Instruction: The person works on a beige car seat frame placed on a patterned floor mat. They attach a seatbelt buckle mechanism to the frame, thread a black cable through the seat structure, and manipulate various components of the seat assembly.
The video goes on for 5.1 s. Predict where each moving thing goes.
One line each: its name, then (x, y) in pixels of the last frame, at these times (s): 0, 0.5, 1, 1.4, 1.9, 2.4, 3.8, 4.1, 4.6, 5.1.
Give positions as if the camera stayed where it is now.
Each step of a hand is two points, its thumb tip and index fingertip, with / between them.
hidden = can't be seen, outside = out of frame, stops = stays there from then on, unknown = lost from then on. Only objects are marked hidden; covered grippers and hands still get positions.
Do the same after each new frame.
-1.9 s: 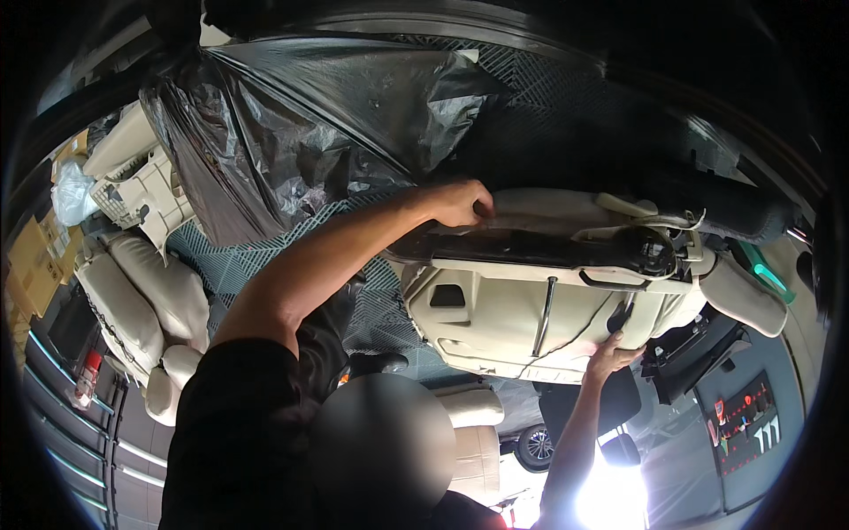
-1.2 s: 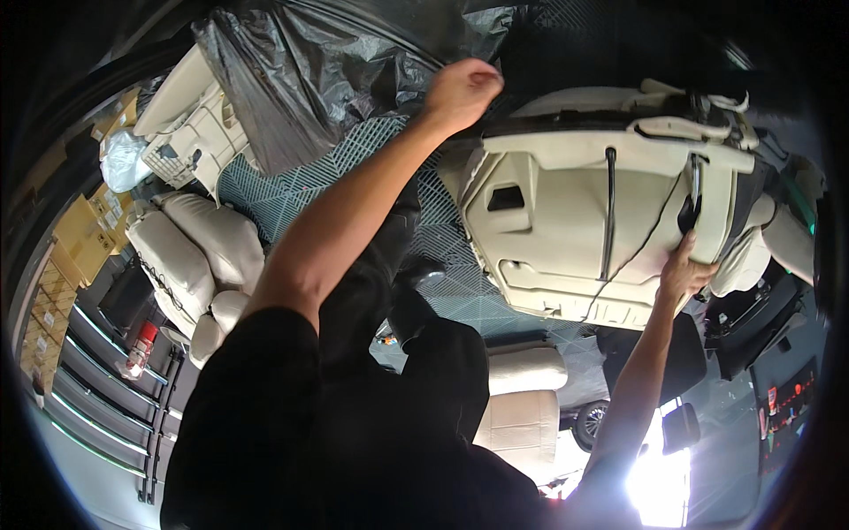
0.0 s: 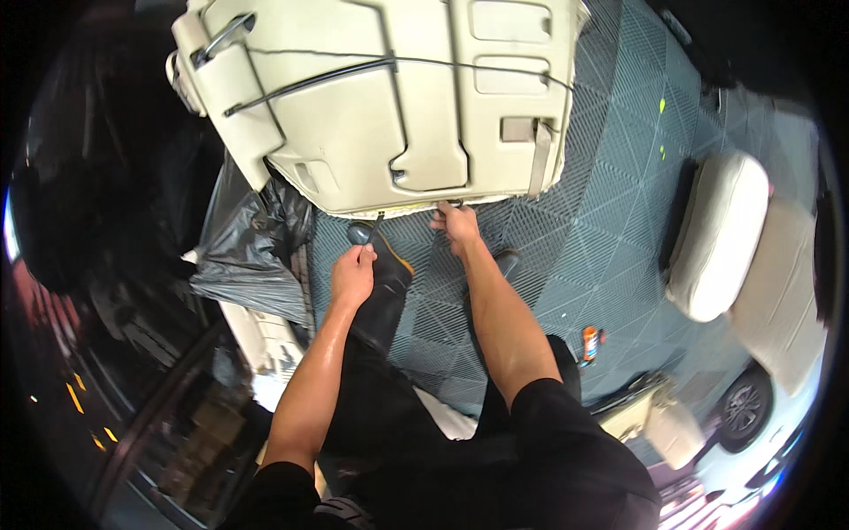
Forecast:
beige seatbelt buckle with strap: (536, 193) (536, 193) (536, 193) (536, 193) (526, 186) (541, 273) (609, 296) (602, 293) (598, 287) (583, 280)
left hand: (368, 242)/(370, 256) (400, 205)/(401, 220) (396, 193)/(387, 206) (404, 189)/(394, 206) (396, 190)/(389, 207) (404, 190)/(382, 203) (604, 259)/(603, 260) (582, 222)/(587, 232) (574, 210)/(573, 219) (567, 247)/(580, 268)
right hand: (439, 201)/(446, 201) (410, 219)/(413, 224) (477, 207)/(489, 205) (496, 202)/(484, 208) (505, 202)/(517, 189) (538, 263)/(541, 256) (610, 309)/(598, 292) (598, 310)/(594, 288) (587, 310)/(596, 263) (581, 295)/(584, 282)

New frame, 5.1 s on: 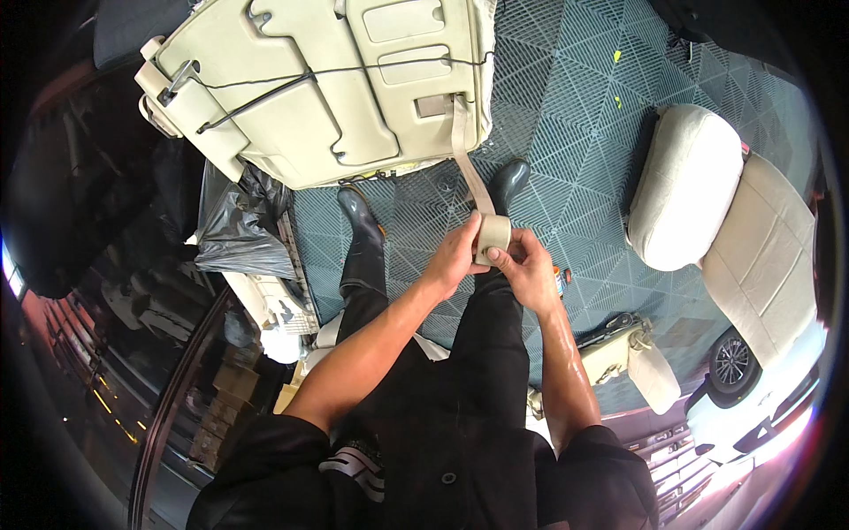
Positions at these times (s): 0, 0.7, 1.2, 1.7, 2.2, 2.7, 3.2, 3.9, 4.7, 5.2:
beige seatbelt buckle with strap: (492, 238) (476, 264) (477, 233) (461, 200) (462, 195) (456, 144) (469, 129) (460, 126) (470, 132) (462, 142)
left hand: (472, 211)/(497, 226) (480, 226)/(480, 210) (467, 208)/(473, 212) (457, 146)/(470, 164) (463, 158)/(467, 164) (440, 112)/(462, 135) (464, 104)/(470, 118) (449, 109)/(469, 114) (472, 146)/(470, 128) (456, 151)/(454, 134)
right hand: (490, 251)/(501, 238) (478, 250)/(481, 255) (468, 250)/(477, 217) (451, 168)/(461, 199) (463, 213)/(464, 177) (462, 112)/(455, 143) (472, 98)/(475, 131) (473, 136)/(455, 104) (465, 123)/(459, 104) (469, 155)/(463, 121)

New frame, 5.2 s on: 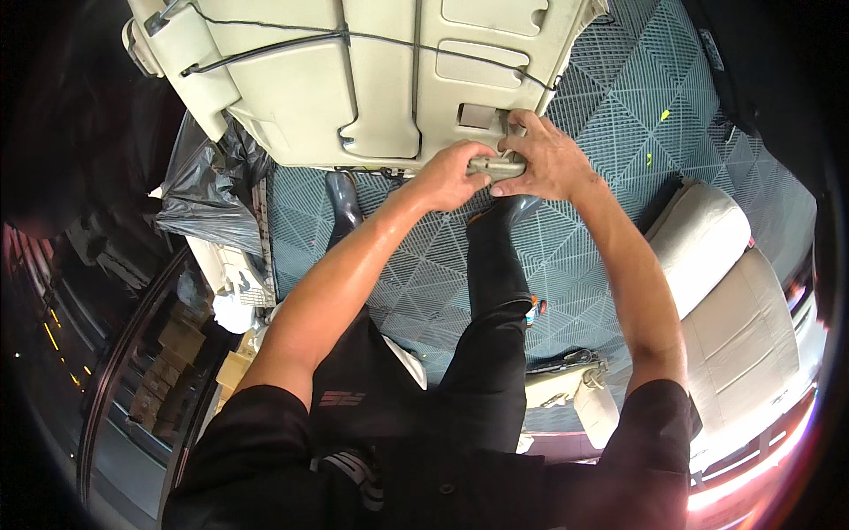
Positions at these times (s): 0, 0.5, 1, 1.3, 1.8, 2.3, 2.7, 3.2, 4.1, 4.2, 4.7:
beige seatbelt buckle with strap: (497, 167) (512, 140) (516, 139) (495, 146) (515, 137) (511, 135) (493, 155) (474, 153) (506, 304) (502, 300) (490, 293)
left hand: (487, 175)/(489, 154) (500, 143)/(493, 119) (474, 137)/(477, 116) (460, 143)/(455, 138) (487, 133)/(460, 116) (472, 128)/(459, 122) (500, 133)/(474, 133) (469, 148)/(459, 142) (517, 283)/(524, 261) (513, 284)/(520, 257) (501, 261)/(508, 266)
right hand: (503, 186)/(506, 143) (520, 157)/(525, 136) (524, 161)/(528, 138) (497, 166)/(507, 147) (520, 159)/(525, 138) (515, 156)/(523, 132) (498, 176)/(500, 145) (490, 142)/(486, 141) (529, 312)/(539, 288) (533, 312)/(538, 286) (500, 285)/(497, 263)

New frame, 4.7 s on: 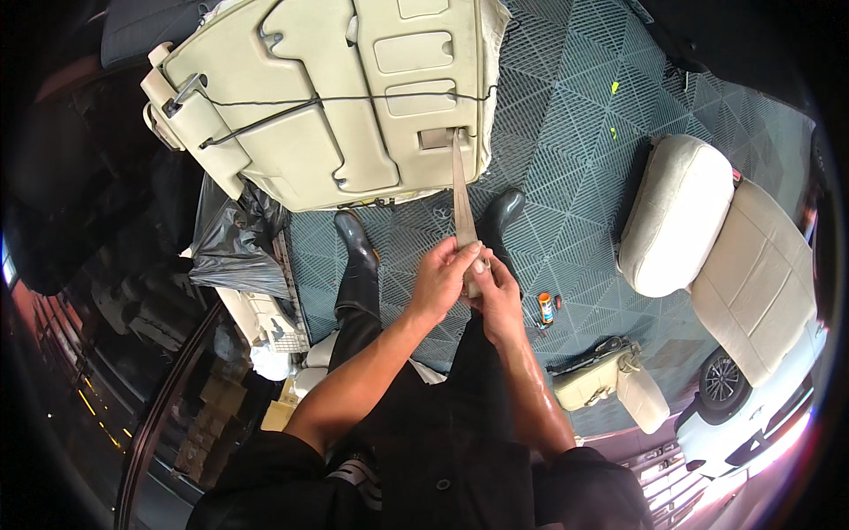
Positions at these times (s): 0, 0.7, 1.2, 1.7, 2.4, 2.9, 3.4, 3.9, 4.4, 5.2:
beige seatbelt buckle with strap: (472, 274) (484, 269) (441, 221) (460, 187) (484, 166) (496, 168) (490, 153) (488, 166) (458, 146) (440, 152)
left hand: (470, 243)/(480, 247) (470, 234)/(489, 251) (441, 223)/(433, 189) (462, 206)/(459, 140) (479, 157)/(473, 153) (487, 158)/(487, 158) (467, 140)/(486, 158) (481, 145)/(488, 155) (462, 157)/(455, 158) (448, 165)/(429, 144)
right hand: (479, 265)/(479, 251) (478, 289)/(486, 254) (472, 219)/(476, 192) (480, 168)/(457, 171) (498, 176)/(495, 163) (492, 169)/(503, 156) (489, 165)/(499, 168) (492, 181)/(499, 160) (477, 183)/(477, 168) (468, 161)/(469, 158)

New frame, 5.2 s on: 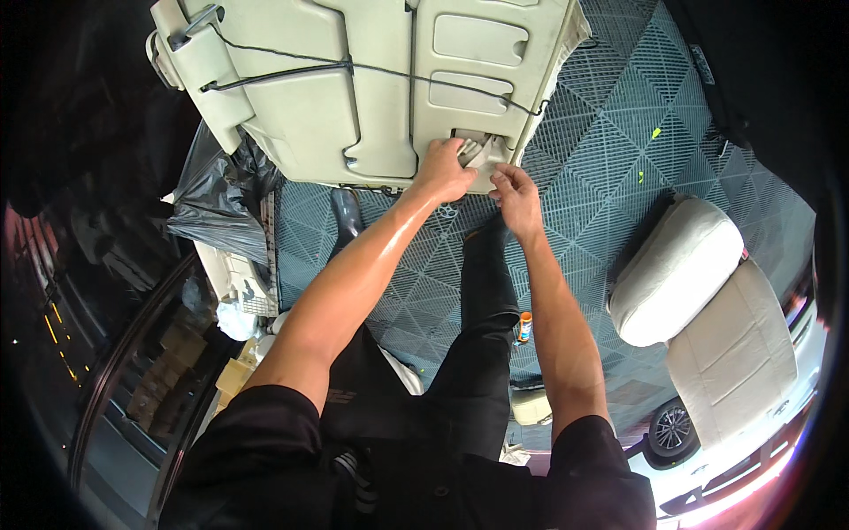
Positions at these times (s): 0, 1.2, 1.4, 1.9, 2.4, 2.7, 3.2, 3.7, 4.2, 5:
beige seatbelt buckle with strap: (470, 154) (458, 154) (455, 154) (454, 150) (447, 158) (450, 158) (453, 168) stops
left hand: (474, 171)/(459, 141) (462, 178)/(441, 144) (461, 178)/(439, 147) (455, 170)/(434, 139) (452, 181)/(429, 153) (453, 177)/(434, 150) (467, 182)/(444, 174) (468, 178)/(452, 174) (468, 176)/(450, 171) (464, 178)/(445, 172)
right hand: (497, 173)/(497, 169) (468, 146)/(470, 145) (470, 143)/(470, 149) (477, 136)/(479, 142) (477, 132)/(472, 145) (481, 134)/(477, 149) (492, 136)/(488, 142) (477, 147)/(487, 157) (468, 145)/(465, 154) (477, 140)/(474, 153)

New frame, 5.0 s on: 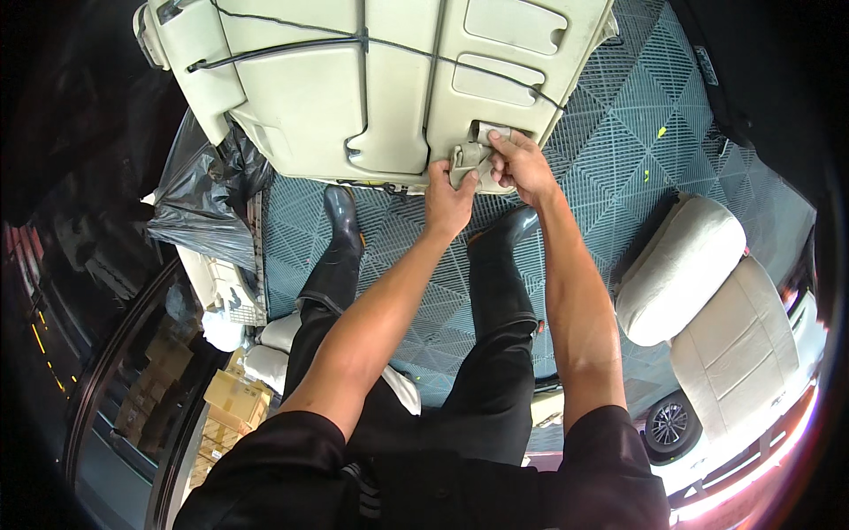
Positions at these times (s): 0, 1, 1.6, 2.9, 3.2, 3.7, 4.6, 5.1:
beige seatbelt buckle with strap: (466, 163) (464, 169) (465, 170) (494, 186) (487, 178) (484, 169) (494, 156) (494, 197)
left hand: (471, 173)/(449, 167) (476, 175)/(449, 170) (476, 176)/(450, 171) (497, 175)/(495, 193) (492, 162)/(489, 181) (481, 165)/(473, 177) (491, 167)/(486, 152) (500, 183)/(497, 186)
right hand: (490, 131)/(485, 146) (490, 134)/(487, 143) (495, 127)/(492, 142) (529, 201)/(524, 153) (504, 187)/(496, 153) (504, 186)/(508, 146) (504, 171)/(506, 139) (520, 170)/(508, 165)

